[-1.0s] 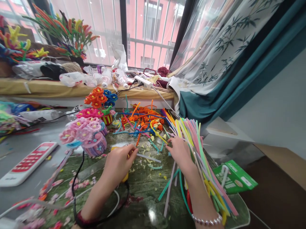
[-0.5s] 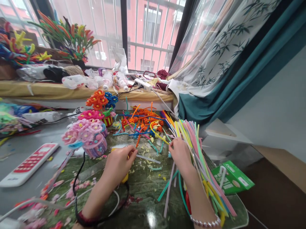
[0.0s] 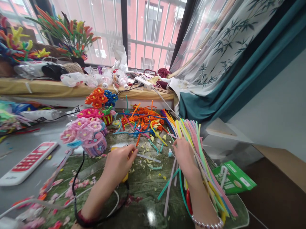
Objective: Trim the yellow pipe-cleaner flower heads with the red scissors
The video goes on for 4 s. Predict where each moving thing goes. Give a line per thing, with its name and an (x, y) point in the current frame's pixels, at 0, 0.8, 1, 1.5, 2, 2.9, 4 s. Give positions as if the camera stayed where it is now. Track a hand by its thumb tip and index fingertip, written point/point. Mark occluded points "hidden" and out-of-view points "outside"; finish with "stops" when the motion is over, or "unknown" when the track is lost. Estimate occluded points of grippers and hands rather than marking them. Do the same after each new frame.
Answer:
yellow hot glue gun: (125, 176) (125, 176) (125, 176) (125, 176) (125, 160) (129, 146) (148, 160)
left hand: (136, 150)/(134, 156) (126, 148)/(125, 152) (124, 150)/(122, 157) (122, 159)/(118, 167) (125, 164)/(121, 162) (124, 159)/(125, 152) (91, 181)/(91, 186)
right hand: (178, 146)/(174, 146) (160, 160)/(155, 159) (149, 166)/(144, 168) (127, 178)/(123, 182) (126, 177)/(116, 177) (129, 167)/(125, 160) (136, 181)/(135, 179)

